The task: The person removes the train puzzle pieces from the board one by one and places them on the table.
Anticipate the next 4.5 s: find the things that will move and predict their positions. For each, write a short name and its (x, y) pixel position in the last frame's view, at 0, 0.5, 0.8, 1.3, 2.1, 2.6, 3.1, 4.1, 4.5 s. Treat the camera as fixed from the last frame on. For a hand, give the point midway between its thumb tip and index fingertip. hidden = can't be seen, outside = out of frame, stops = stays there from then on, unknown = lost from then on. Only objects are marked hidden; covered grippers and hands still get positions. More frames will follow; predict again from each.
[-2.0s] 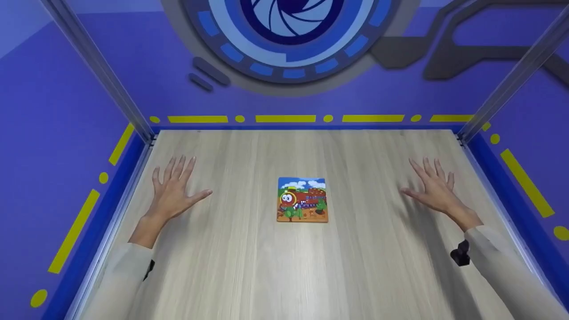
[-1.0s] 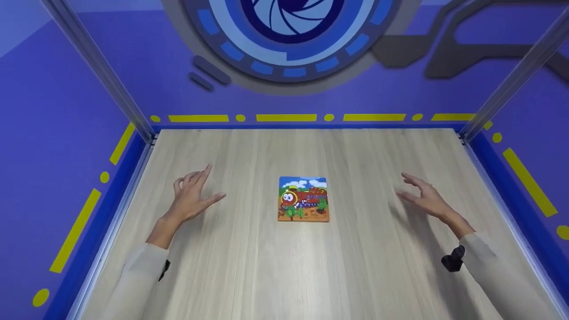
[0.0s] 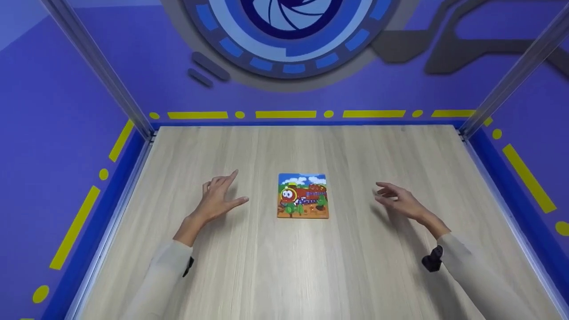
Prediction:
left hand: (245, 188) (262, 192) (272, 195) (285, 198) (289, 206) (304, 198) (315, 196) stops
right hand: (380, 194) (362, 198) (349, 199) (332, 201) (327, 207) (327, 209) (329, 209) (323, 191) (323, 190)

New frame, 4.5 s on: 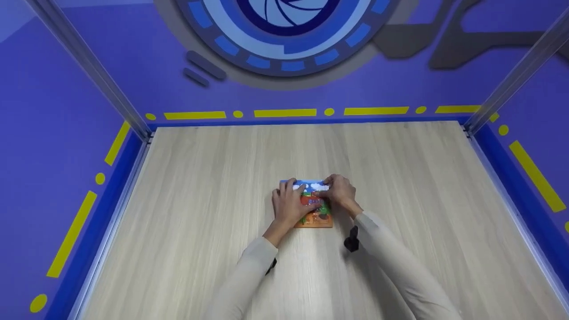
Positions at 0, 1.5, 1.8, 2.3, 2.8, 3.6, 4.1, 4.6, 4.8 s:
cloud and red roof puzzle piece: (320, 188) (318, 189) (320, 186) (348, 183) (374, 185) (408, 192) (412, 195) stops
right hand: (324, 191) (323, 189) (326, 186) (353, 185) (379, 186) (412, 192) (416, 195) stops

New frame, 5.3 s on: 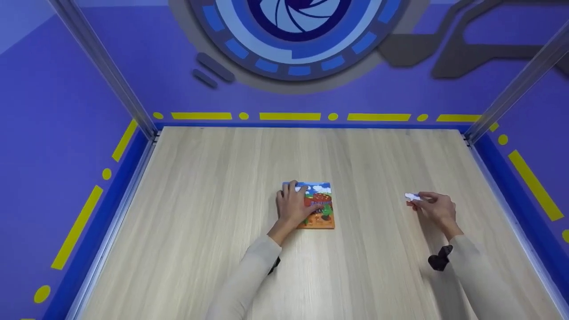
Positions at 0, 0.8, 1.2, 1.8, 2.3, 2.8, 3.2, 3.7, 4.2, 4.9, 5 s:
left hand: (317, 199) (310, 199) stops
right hand: (418, 200) (394, 190) (367, 196) (330, 195) (315, 194) stops

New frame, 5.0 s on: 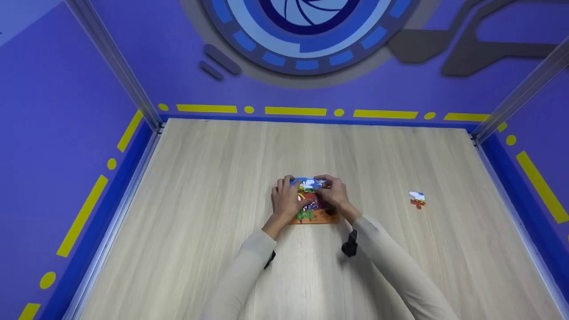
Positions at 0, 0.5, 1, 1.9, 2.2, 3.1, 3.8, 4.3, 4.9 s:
blue sky and cloud puzzle piece: (310, 184) (322, 182) (343, 183) (386, 190) (389, 191) stops
left hand: (311, 192) (310, 192) (311, 193) (310, 193) (311, 194) (311, 194) (304, 190) (297, 192) (298, 192)
right hand: (319, 186) (330, 185) (352, 186) (393, 193) (398, 195) (399, 196) (401, 196) (379, 192) (328, 191)

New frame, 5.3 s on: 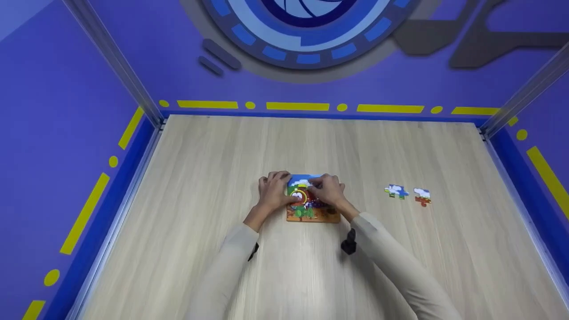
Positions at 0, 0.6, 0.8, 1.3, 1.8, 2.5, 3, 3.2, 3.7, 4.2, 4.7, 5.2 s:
cloud and chimney puzzle piece: (298, 183) (298, 182) (298, 182) (299, 182) (300, 182) (316, 184) (335, 183) (344, 181) (356, 184) (366, 187) stops
right hand: (311, 187) (310, 185) (308, 184) (306, 182) (306, 182) (322, 182) (343, 181) (352, 179) (364, 182) (375, 187) stops

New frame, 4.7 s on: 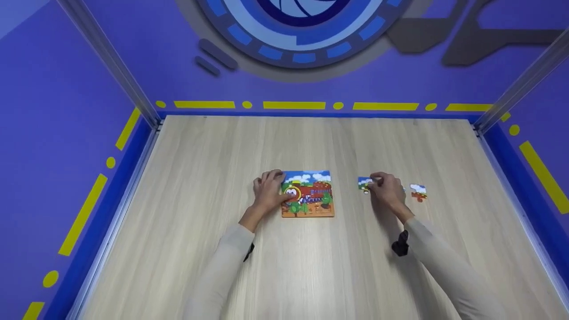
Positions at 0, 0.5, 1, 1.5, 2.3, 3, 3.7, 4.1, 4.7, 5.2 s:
red train carriage puzzle piece: (321, 193) (321, 193) (321, 193) (321, 193) (320, 192) (321, 192) (339, 194) (360, 193) (390, 193) (408, 200)
left hand: (293, 187) (296, 188) (316, 200) stops
right hand: (373, 183) (372, 184) (347, 191) (329, 196) (330, 196) (330, 194) (351, 191) (369, 190) (400, 189) (419, 198)

